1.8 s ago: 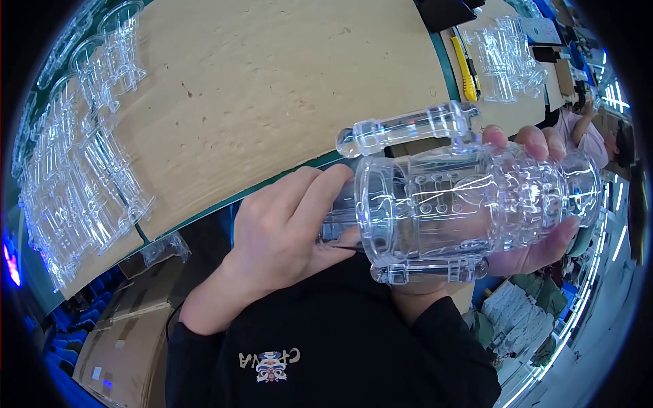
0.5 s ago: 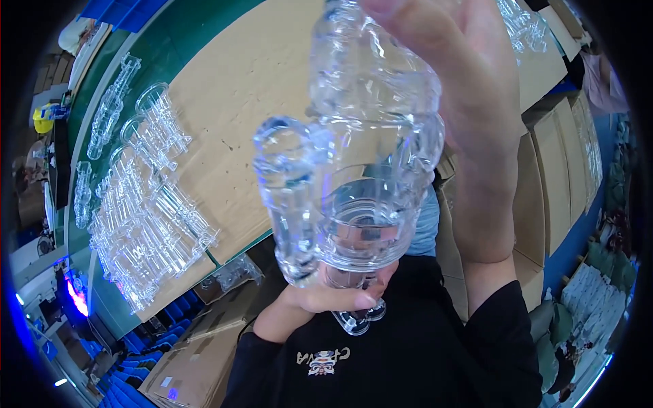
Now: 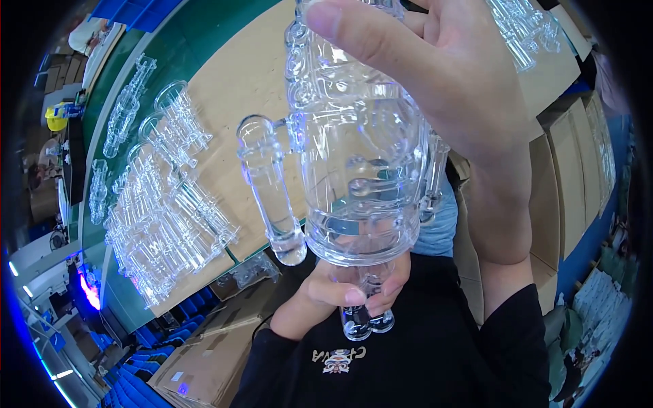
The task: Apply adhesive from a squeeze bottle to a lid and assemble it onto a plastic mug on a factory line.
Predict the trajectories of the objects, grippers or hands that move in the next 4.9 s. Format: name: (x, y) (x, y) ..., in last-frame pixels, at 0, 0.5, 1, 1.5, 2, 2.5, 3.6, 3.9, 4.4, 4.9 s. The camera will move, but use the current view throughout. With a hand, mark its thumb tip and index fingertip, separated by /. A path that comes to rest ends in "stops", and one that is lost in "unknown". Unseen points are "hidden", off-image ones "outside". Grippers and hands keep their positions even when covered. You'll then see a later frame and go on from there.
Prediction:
clear plastic nutcracker figure: (359, 168) (401, 155) (318, 157) (328, 163) (426, 156) (402, 137) outside (218, 9) (194, 13) (194, 13)
clear plastic legs piece with oval rim: (185, 118) (185, 118) (185, 118) (185, 118) (185, 118) (185, 118) (185, 118) (185, 118) (187, 98) (286, 181)
left hand: (355, 303)/(405, 230) (401, 257)/(394, 205) (324, 290)/(400, 234) (339, 310)/(391, 238) (400, 245)/(369, 185) (395, 250)/(362, 187) (301, 167)/(296, 160) (303, 168)/(298, 161) (298, 173)/(289, 163) (307, 194)/(299, 144)
right hand: (299, 23)/outside outside (331, 16)/outside (480, 29)/outside (514, 1)/outside outside (198, 20)/(180, 5) (205, 41)/(188, 34) (203, 66)/(205, 62) (438, 45)/(444, 17)

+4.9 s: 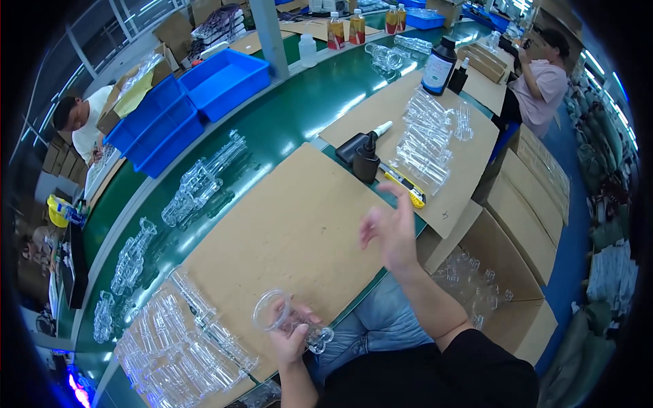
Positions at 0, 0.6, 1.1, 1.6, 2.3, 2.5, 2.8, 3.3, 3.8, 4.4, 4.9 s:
clear plastic legs piece with oval rim: (291, 320) (329, 337) (372, 359) (374, 361) (377, 364) (377, 365) (375, 366) (373, 368) (369, 370) (361, 372) (354, 373)
black squeeze bottle with black nozzle: (366, 163) (401, 203) (414, 276) (403, 285) (405, 287) (404, 288) (406, 289) (415, 287) (412, 289) (411, 292) (408, 293)
left hand: (307, 327)/(294, 294) (345, 345)/(328, 309) (374, 357)/(372, 334) (371, 354)/(374, 334) (373, 355)/(376, 334) (373, 355)/(376, 336) (372, 355)/(376, 336) (372, 356)/(374, 338) (370, 356)/(372, 338) (369, 357)/(370, 341) (366, 356)/(365, 341)
right hand: (370, 217)/(373, 186) (407, 197)/(404, 165) (447, 259)/(414, 223) (432, 263)/(410, 224) (437, 269)/(407, 228) (434, 271)/(406, 228) (439, 271)/(407, 229) (451, 268)/(417, 225) (451, 278)/(419, 232) (449, 285)/(426, 236) (450, 296)/(428, 244)

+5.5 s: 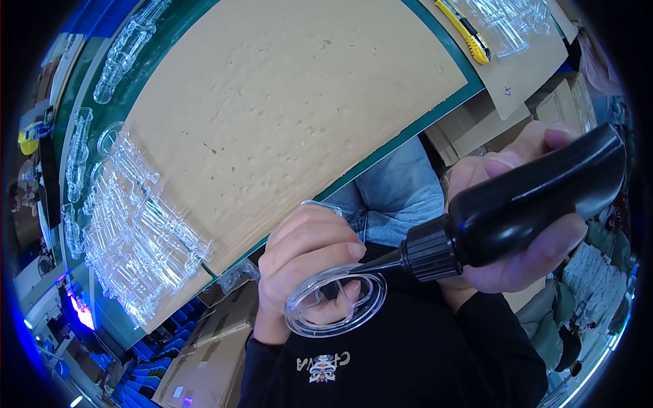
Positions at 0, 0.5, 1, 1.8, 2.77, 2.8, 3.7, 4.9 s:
clear plastic legs piece with oval rim: (335, 294) (330, 294) (328, 294) (324, 295) (323, 286) (324, 283) (366, 281) (353, 284)
black squeeze bottle with black nozzle: (520, 205) (523, 205) (523, 208) (531, 216) (541, 220) (545, 220) (530, 199) (539, 213)
right hand: (559, 260)/(559, 124) (562, 256)/(561, 124) (559, 261)/(560, 124) (564, 268)/(564, 138) (572, 266)/(574, 150) (580, 257)/(578, 146) (586, 246)/(557, 107) (580, 256)/(580, 139)

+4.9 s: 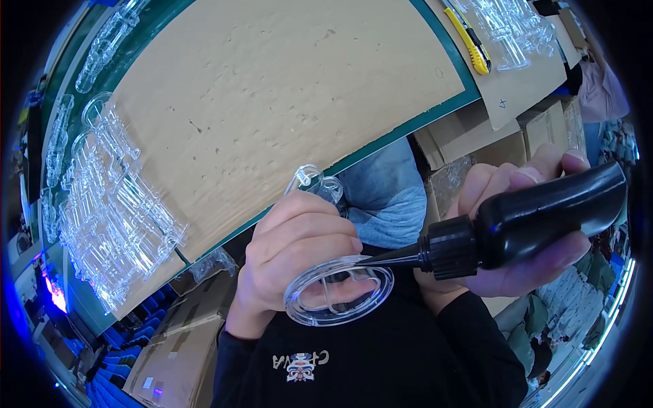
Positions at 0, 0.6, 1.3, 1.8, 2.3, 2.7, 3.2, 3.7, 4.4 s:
clear plastic legs piece with oval rim: (336, 279) (328, 278) (321, 276) (316, 275) (330, 272) (343, 280) (344, 282) (341, 285) (335, 286)
black squeeze bottle with black nozzle: (533, 219) (536, 224) (535, 233) (535, 235) (547, 214) (545, 207) (531, 212) (530, 214) (531, 226)
right hand: (571, 263)/(577, 153) (567, 277)/(582, 165) (571, 249)/(578, 149) (583, 222)/(575, 133) (591, 235)/(577, 138) (594, 231)/(573, 128) (576, 266)/(573, 131) (582, 252)/(574, 132) (573, 273)/(583, 151)

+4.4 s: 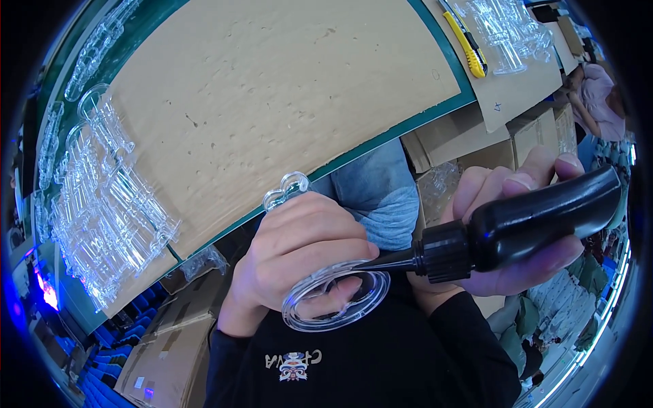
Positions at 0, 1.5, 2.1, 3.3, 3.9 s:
clear plastic legs piece with oval rim: (331, 284) (318, 286) (316, 283) (302, 227) (287, 226)
black squeeze bottle with black nozzle: (527, 223) (533, 244) (533, 247) (506, 165) (514, 180)
left hand: (362, 276)/(375, 249) (364, 279)/(366, 253) (360, 277)/(359, 248) (334, 254)/(313, 183) (323, 249)/(292, 181)
right hand: (569, 269)/(577, 152) (549, 303)/(587, 200) (557, 296)/(587, 191) (529, 158)/(502, 120) (539, 180)/(509, 128)

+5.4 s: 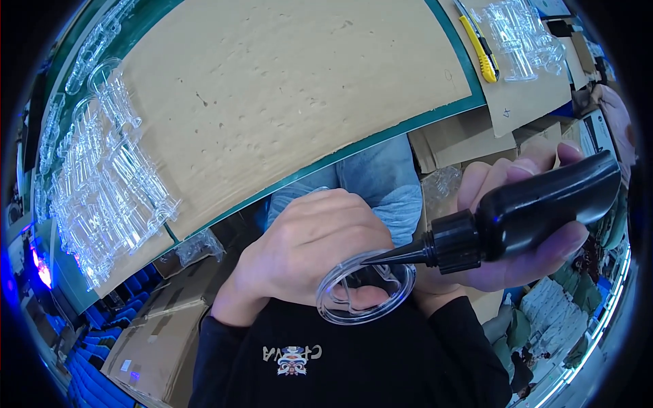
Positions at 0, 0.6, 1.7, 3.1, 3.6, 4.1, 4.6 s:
clear plastic legs piece with oval rim: (361, 280) (361, 283) (357, 286) (339, 283) (325, 276) (304, 256) (311, 271)
black squeeze bottle with black nozzle: (531, 212) (532, 216) (540, 234) (538, 243) (544, 210) (456, 64) (505, 110)
left hand: (392, 284)/(387, 247) (394, 284)/(390, 251) (392, 286)/(386, 256) (382, 286)/(375, 256) (373, 284)/(366, 245) (354, 299)/(342, 226) (360, 297)/(348, 244)
right hand: (587, 241)/(569, 138) (591, 248)/(578, 140) (582, 275)/(591, 170) (575, 260)/(579, 163) (570, 176)/(551, 116) (501, 85)/(488, 40) (535, 114)/(536, 69)

